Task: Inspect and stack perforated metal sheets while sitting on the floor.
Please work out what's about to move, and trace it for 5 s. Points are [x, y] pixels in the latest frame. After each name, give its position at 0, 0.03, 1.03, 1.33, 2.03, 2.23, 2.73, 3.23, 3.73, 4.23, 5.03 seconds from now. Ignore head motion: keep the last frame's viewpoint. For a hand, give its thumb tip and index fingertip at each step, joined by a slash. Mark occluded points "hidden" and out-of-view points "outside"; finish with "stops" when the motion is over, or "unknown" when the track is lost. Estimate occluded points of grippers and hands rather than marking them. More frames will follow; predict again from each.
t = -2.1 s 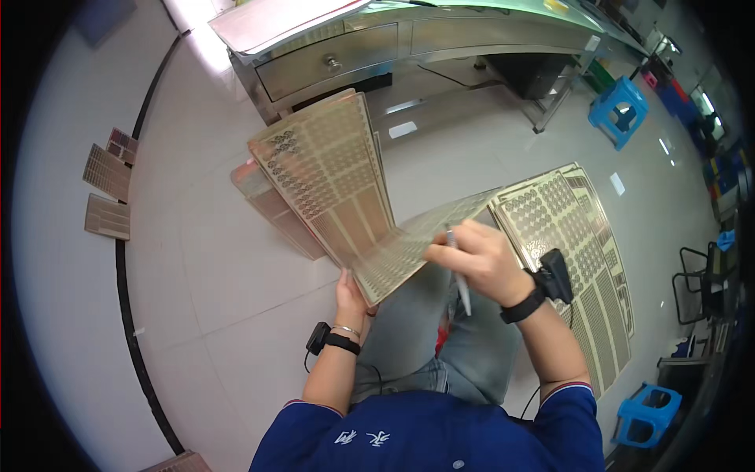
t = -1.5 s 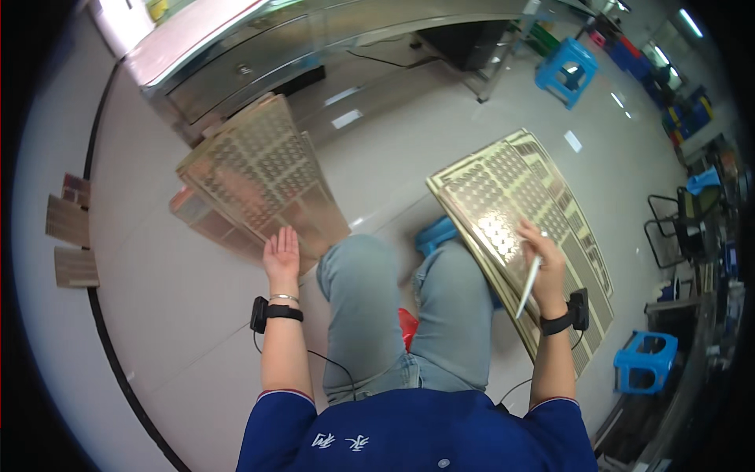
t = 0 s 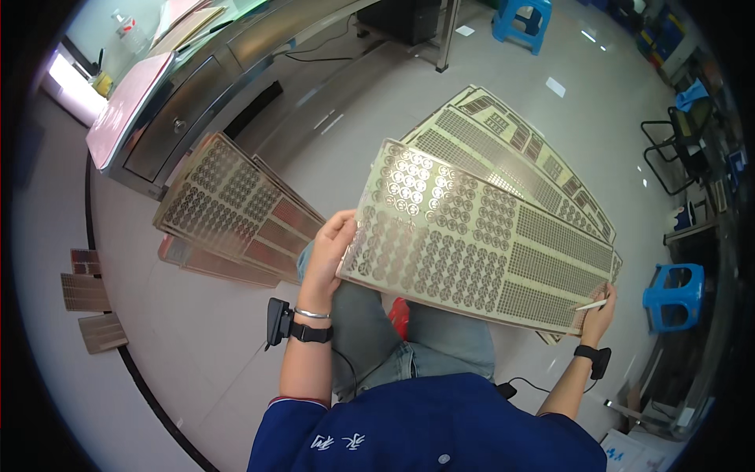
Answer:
perforated metal sheet: [486, 245] [485, 245] [439, 263] [436, 272] [440, 302] [437, 268] [412, 243] [394, 166] [492, 176] [511, 174] [444, 248]
white pen-like tool: [592, 304] [593, 304] [618, 299] [613, 301] [635, 300] [628, 296] [613, 288] [571, 297] [581, 262] [577, 271] [635, 291]
left hand: [351, 219]/[365, 216] [351, 223]/[363, 218] [269, 275]/[272, 267] [247, 287]/[252, 280] [198, 286]/[203, 271] [211, 272]/[212, 256] [257, 265]/[254, 237] [392, 268]/[372, 220] [394, 271]/[406, 221] [342, 274]/[365, 250] [253, 275]/[265, 270]
right hand: [603, 294]/[610, 285] [604, 294]/[610, 284] [608, 271]/[607, 256] [599, 268]/[595, 247] [630, 262]/[634, 246] [621, 262]/[620, 248] [594, 256]/[583, 243] [561, 274]/[549, 248] [561, 227]/[544, 206] [570, 230]/[568, 208] [619, 254]/[608, 239]

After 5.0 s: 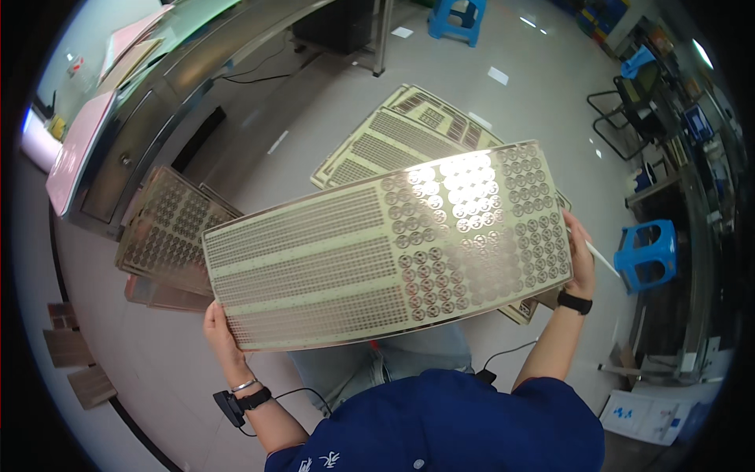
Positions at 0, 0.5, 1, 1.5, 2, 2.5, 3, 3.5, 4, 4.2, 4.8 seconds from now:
perforated metal sheet: [389, 248] [384, 252] [385, 297] [379, 264] [392, 253] [344, 259] [275, 267] [190, 244] stops
perforated metal sheet: [383, 147] [383, 147] [383, 147] [383, 147] [383, 147] [383, 147] [383, 147] [383, 147] [383, 147] [445, 199] [429, 246]
white pen-like tool: [599, 256] [582, 254] hidden hidden hidden [521, 149] [286, 295] [443, 238] [522, 216] [519, 226] [557, 263]
left hand: [215, 304]/[225, 297] [199, 311]/[210, 305] [185, 314]/[180, 298] [191, 320]/[192, 296] [189, 330]/[198, 301] [234, 317]/[239, 302] [257, 312]/[266, 300] [223, 300]/[229, 288] [265, 269]/[272, 250] [285, 246]/[291, 229] [284, 244]/[306, 238]
right hand: [575, 224]/[561, 211] [551, 216]/[536, 212] [591, 207]/[577, 188] [576, 207]/[542, 186] [542, 199]/[535, 187] [502, 188]/[505, 191] [271, 274]/[258, 273] [414, 197]/[404, 193] [526, 198]/[528, 189] [523, 206]/[523, 196] [562, 248]/[568, 236]

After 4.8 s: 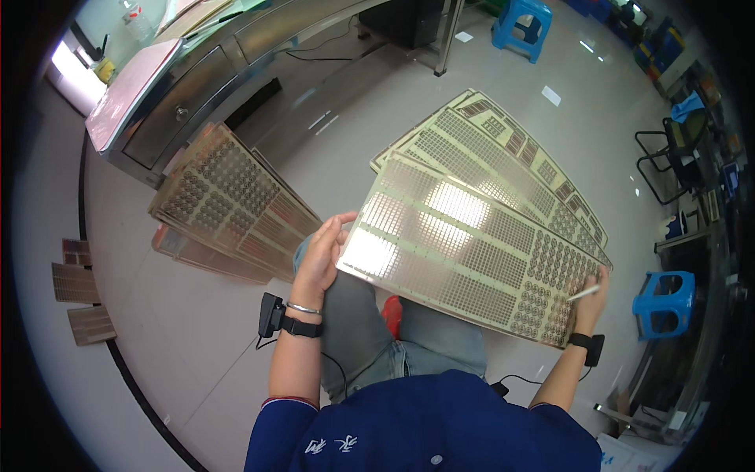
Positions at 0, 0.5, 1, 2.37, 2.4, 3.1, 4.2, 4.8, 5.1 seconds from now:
perforated metal sheet: [478, 250] [488, 265] [448, 259] [436, 269] [430, 268] [382, 172] [520, 178] [452, 216] [437, 227]
white pen-like tool: [584, 293] [604, 318] [616, 309] [626, 298] [627, 297] [573, 291] [592, 269] [625, 307] [626, 297]
left hand: [334, 221]/[356, 220] [351, 232]/[367, 238] [268, 252]/[286, 254] [230, 258]/[225, 232] [231, 258]/[224, 230] [338, 288]/[336, 235] [330, 250]/[361, 235] [259, 264]/[266, 253] [230, 270]/[239, 257]
right hand: [591, 279]/[599, 268] [606, 308]/[604, 313] [611, 274]/[604, 272] [619, 261]/[607, 243] [614, 261]/[603, 243] [564, 253]/[560, 234] [589, 224]/[582, 210] [622, 259]/[616, 241] [613, 253]/[604, 237]

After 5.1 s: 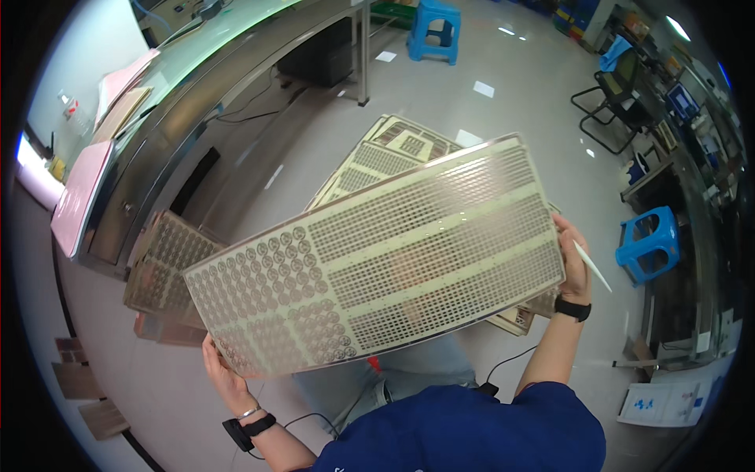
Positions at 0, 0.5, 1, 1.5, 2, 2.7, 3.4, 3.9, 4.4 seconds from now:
perforated metal sheet: [377, 260] [377, 318] [382, 300] [409, 282] [409, 282] [296, 295] [191, 275] stops
perforated metal sheet: [366, 169] [366, 169] [366, 169] [366, 169] [366, 169] [366, 169] [366, 169] [442, 224] [449, 228]
white pen-like tool: [592, 265] hidden hidden hidden hidden [324, 311] [462, 272] [554, 281] [541, 288]
left hand: [207, 343]/[212, 329] [223, 330]/[213, 312] [230, 339]/[227, 312] [238, 345]/[233, 324] [240, 348]/[235, 327] [264, 346]/[274, 332] [230, 332]/[239, 324] [294, 238]/[294, 223] [310, 239]/[306, 225]
right hand: [564, 229]/[552, 215] [575, 223]/[560, 204] [576, 223]/[550, 205] [558, 206]/[534, 196] [540, 206]/[535, 197] [301, 289]/[297, 288] [451, 239]/[441, 219] [563, 271]/[571, 260] [555, 273]/[561, 260]

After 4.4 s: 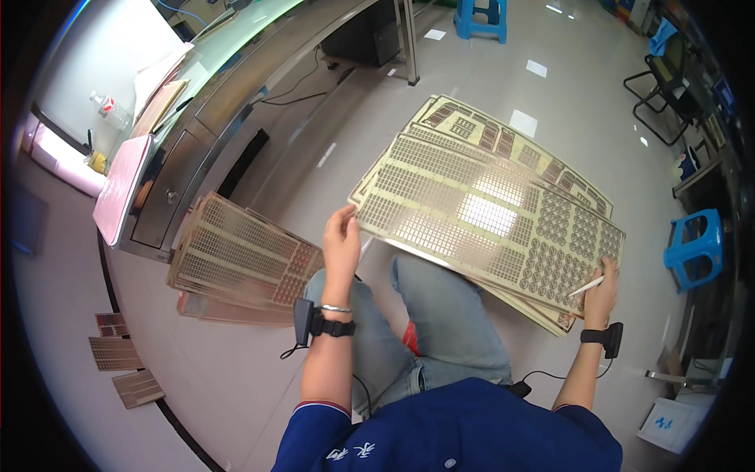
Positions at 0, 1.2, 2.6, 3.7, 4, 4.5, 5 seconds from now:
perforated metal sheet: [495, 218] [445, 266] [429, 293] [442, 281] [449, 275] [458, 275] [450, 270]
white pen-like tool: [586, 286] [640, 278] hidden hidden hidden hidden hidden
left hand: [356, 222]/[353, 208] [286, 300]/[300, 295] [284, 308]/[276, 290] [278, 316]/[279, 299] [269, 317]/[275, 303] [268, 319]/[276, 305] [264, 324]/[270, 308]
right hand: [601, 271]/[609, 259] [622, 247]/[616, 240] [635, 240]/[613, 219] [627, 221]/[594, 202] [614, 214]/[583, 199] [602, 224]/[598, 208] [605, 231]/[602, 214]

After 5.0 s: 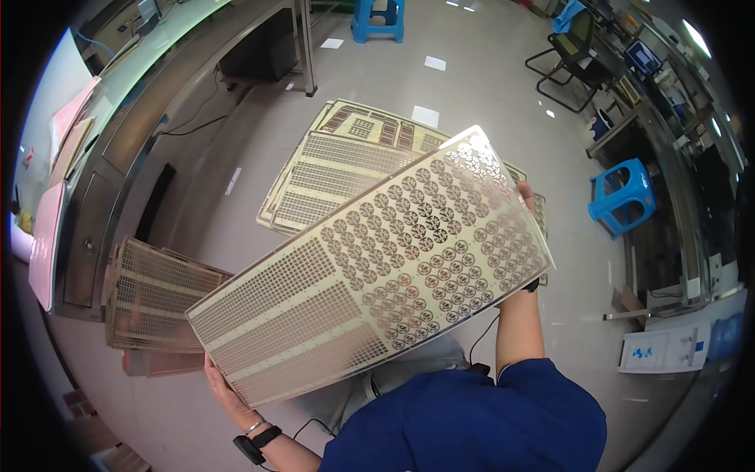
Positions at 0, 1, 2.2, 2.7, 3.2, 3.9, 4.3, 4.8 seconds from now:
perforated metal sheet: [372, 271] [328, 309] [150, 307] stops
perforated metal sheet: [336, 175] [336, 175] [336, 175] [411, 199] [398, 218] [385, 256] [342, 280] [337, 284]
white pen-like tool: hidden [524, 156] [422, 250] [535, 241] [522, 249] [536, 240] [544, 231] [539, 238]
left hand: [207, 368]/[208, 350] [223, 371]/[225, 350] [215, 342]/[220, 330] [242, 233]/[246, 219] [258, 250]/[257, 236] [252, 313]/[260, 301] [209, 344]/[215, 335] [194, 370]/[202, 360]
right hand: [522, 199]/[515, 183] [514, 206]/[512, 196] [394, 218]/[378, 210] [543, 233]/[548, 222] [530, 237]/[531, 224] [537, 228]/[538, 215] [518, 208]/[513, 194] [505, 212]/[495, 194]

